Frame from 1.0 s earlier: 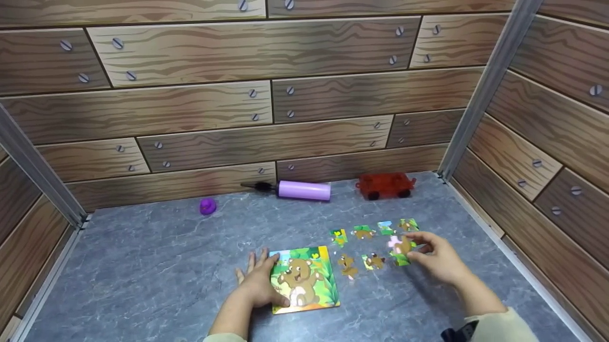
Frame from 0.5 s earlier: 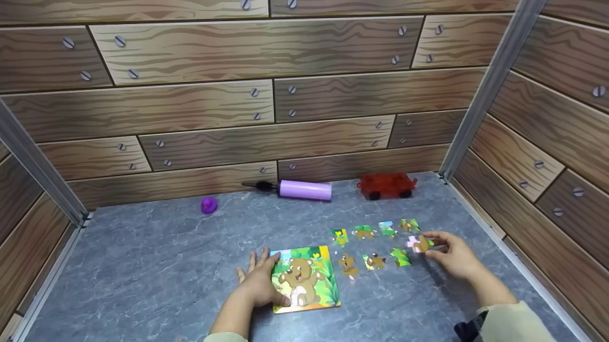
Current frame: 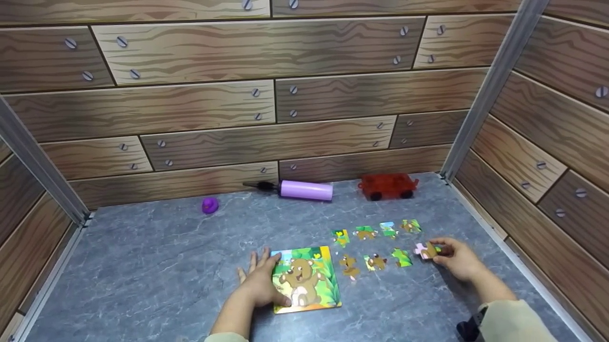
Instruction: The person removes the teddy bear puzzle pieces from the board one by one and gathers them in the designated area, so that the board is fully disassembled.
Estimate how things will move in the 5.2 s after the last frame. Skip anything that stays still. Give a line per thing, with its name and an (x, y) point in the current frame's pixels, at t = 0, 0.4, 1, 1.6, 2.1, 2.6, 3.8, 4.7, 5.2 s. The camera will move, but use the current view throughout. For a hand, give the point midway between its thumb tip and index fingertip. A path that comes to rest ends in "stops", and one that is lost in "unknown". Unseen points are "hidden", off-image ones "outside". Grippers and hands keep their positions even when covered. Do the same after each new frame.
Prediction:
right hand: (437, 252) (436, 252) (438, 250) (383, 246) (332, 274) (311, 287) (305, 299) stops

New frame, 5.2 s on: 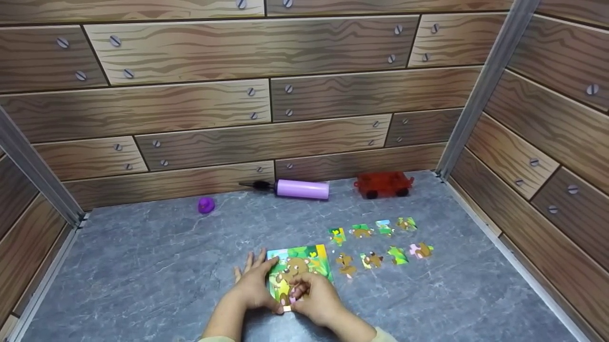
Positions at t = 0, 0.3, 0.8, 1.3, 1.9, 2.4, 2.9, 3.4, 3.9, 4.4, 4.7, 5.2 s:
yellow-green corner puzzle piece with bear foot: (284, 293) (283, 293) (288, 289) (303, 287) (337, 285) (353, 289) (356, 295) stops
right hand: (300, 297) (299, 298) (305, 292) (316, 286) (347, 287) (362, 290) (366, 295) (367, 298) (369, 297) (368, 292) (367, 286) (370, 255)

